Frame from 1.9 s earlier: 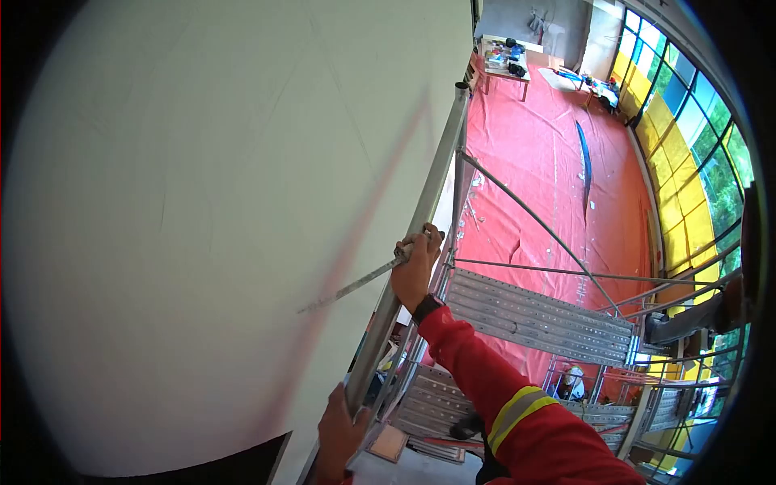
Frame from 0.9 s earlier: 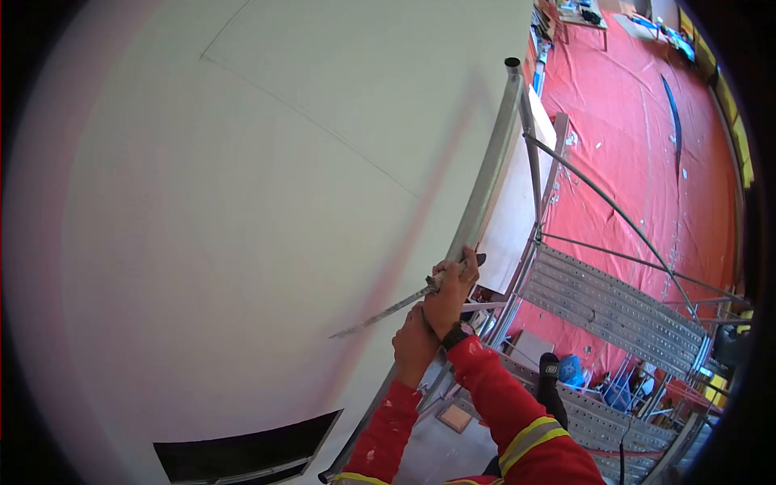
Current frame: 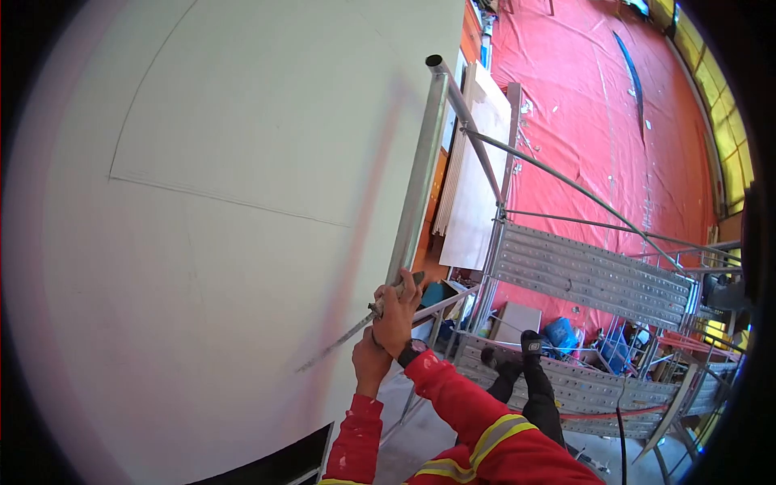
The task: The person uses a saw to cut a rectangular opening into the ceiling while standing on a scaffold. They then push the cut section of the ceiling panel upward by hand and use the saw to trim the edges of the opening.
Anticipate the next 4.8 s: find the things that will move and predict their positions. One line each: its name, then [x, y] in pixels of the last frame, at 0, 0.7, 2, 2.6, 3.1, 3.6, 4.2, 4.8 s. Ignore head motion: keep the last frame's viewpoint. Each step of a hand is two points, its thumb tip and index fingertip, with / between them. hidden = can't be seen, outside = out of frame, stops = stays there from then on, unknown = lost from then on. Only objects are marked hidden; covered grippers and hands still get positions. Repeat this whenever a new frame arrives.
hand saw with thin blade: [360, 325] [381, 187] [377, 197] [373, 202] [507, 247] [547, 309] [549, 322] [548, 255]
left hand: [395, 337]/[377, 331] [391, 339]/[375, 332] [385, 348]/[368, 337] [357, 326]/[348, 325] [445, 326]/[417, 323] [514, 337]/[510, 335] [507, 351]/[503, 348] [356, 317]/[361, 324]
right hand: [380, 309]/[379, 293] [407, 172]/[411, 163] [402, 185]/[398, 167] [408, 191]/[404, 170] [520, 246]/[520, 239] [567, 297]/[569, 286] [573, 305]/[575, 294] [589, 275]/[576, 262]

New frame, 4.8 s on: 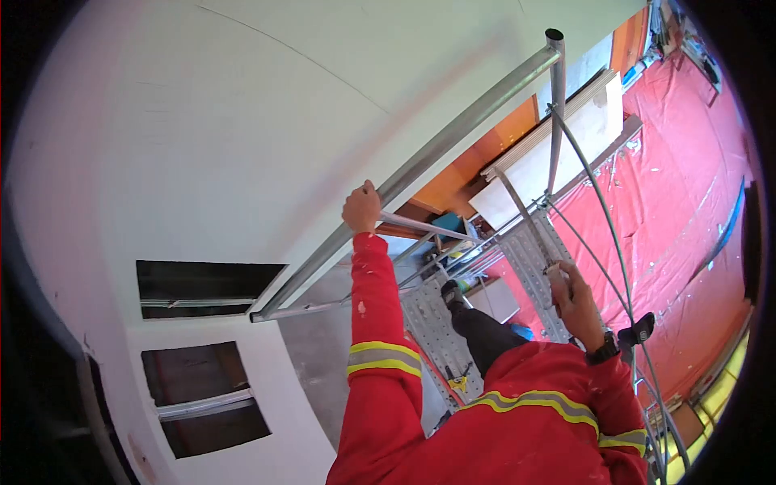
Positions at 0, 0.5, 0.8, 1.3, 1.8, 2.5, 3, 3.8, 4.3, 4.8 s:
hand saw with thin blade: [537, 239] [525, 214] [517, 209] [514, 196] [538, 161] [477, 144] [439, 156] [468, 107] [480, 116] [493, 159]
left hand: [367, 183]/[368, 192] [356, 183]/[360, 192] [354, 186]/[359, 194] [355, 187]/[360, 194] [355, 187]/[360, 195] [354, 186]/[359, 193] [354, 186]/[360, 193] [358, 198]/[358, 202] [337, 212]/[329, 213] unknown
right hand: [556, 282]/[555, 266] [540, 255]/[540, 243] [531, 252]/[534, 239] [534, 238]/[534, 224] [558, 205]/[560, 185] [505, 163]/[492, 146] [466, 176]/[455, 158] [493, 109]/[489, 93] [501, 112]/[501, 103] unknown

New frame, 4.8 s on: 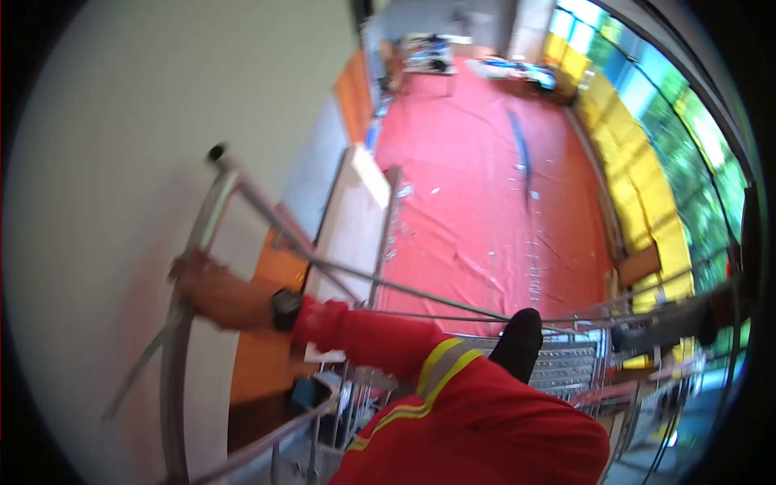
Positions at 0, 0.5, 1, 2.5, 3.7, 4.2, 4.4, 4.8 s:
hand saw with thin blade: [214, 360] [265, 407] [331, 402] hidden [170, 381] [176, 393] [175, 395] [168, 396]

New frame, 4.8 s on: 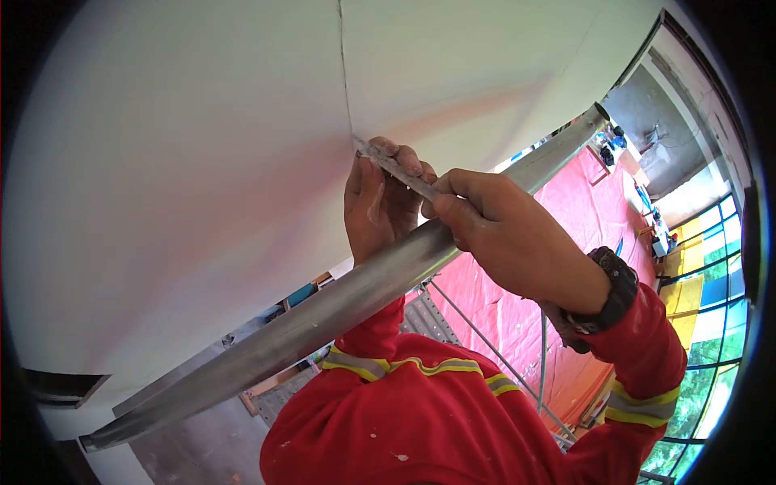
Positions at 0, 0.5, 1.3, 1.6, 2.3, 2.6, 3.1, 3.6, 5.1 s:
hand saw with thin blade: [473, 227] [466, 216] [461, 206] [459, 207] [456, 203] [454, 205] [438, 207] [440, 208] [458, 195]
right hand: [442, 200]/[451, 220] [446, 198]/[457, 220] [446, 200]/[455, 216] [447, 199]/[454, 217] [445, 200]/[448, 219] [443, 200]/[449, 218] [418, 189]/[430, 224] [417, 185]/[428, 219] [439, 197]/[439, 172]

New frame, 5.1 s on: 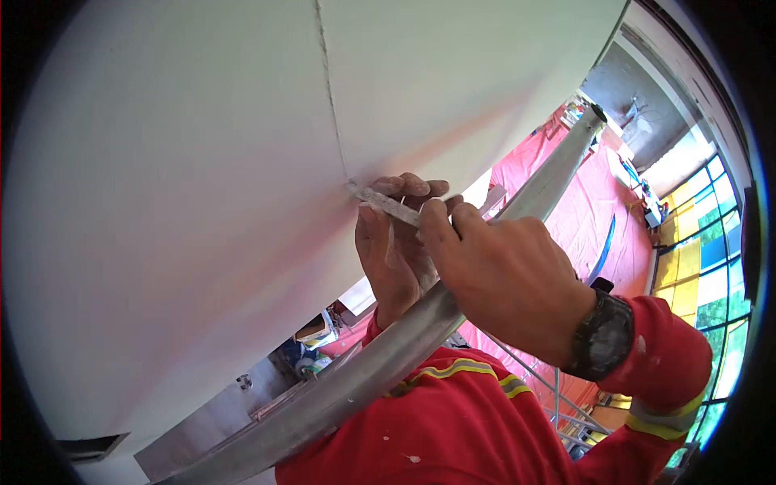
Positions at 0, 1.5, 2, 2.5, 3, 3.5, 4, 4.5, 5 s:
hand saw with thin blade: [473, 249] [489, 285] [479, 300] [458, 300] [451, 266] [443, 259] [354, 193] [344, 195] [363, 194]
left hand: [358, 205]/[395, 189] [369, 186]/[396, 225] [360, 192]/[383, 226] [343, 194]/[367, 226] [347, 252]/[371, 283] [307, 379]/[354, 399] [309, 381]/[350, 399] [295, 373]/[340, 402] [293, 366]/[340, 396]
right hand: [453, 252]/[451, 224] [404, 208]/[415, 257] [383, 228]/[401, 263] [368, 228]/[383, 268] [356, 201]/[367, 225] [507, 341]/[504, 291] [420, 240]/[395, 186] [421, 240]/[398, 208] [439, 245]/[425, 211]

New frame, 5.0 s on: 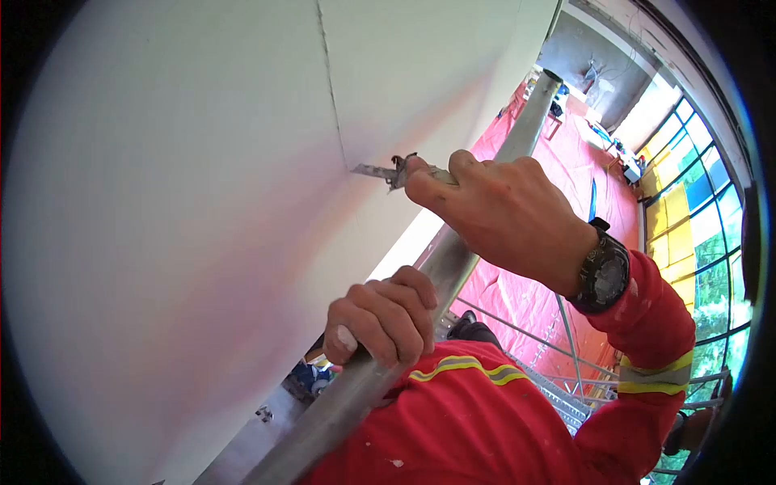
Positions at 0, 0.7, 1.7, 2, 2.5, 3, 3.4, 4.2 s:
hand saw with thin blade: [373, 171] [426, 186] [450, 182] [391, 157] [408, 149] [433, 148] [418, 139] [452, 144]
left hand: [340, 337]/[387, 365] [363, 336]/[389, 369] [373, 331]/[398, 363] [380, 326]/[404, 357] [390, 313]/[417, 343] [388, 297]/[424, 329] [390, 293]/[425, 329] [404, 282]/[436, 316]
right hand: [447, 203]/[429, 176] [500, 228]/[477, 195] [518, 218]/[499, 185] [454, 181]/[433, 153] [473, 172]/[449, 147] [497, 175]/[477, 149] [481, 163]/[465, 141] [510, 166]/[494, 144]

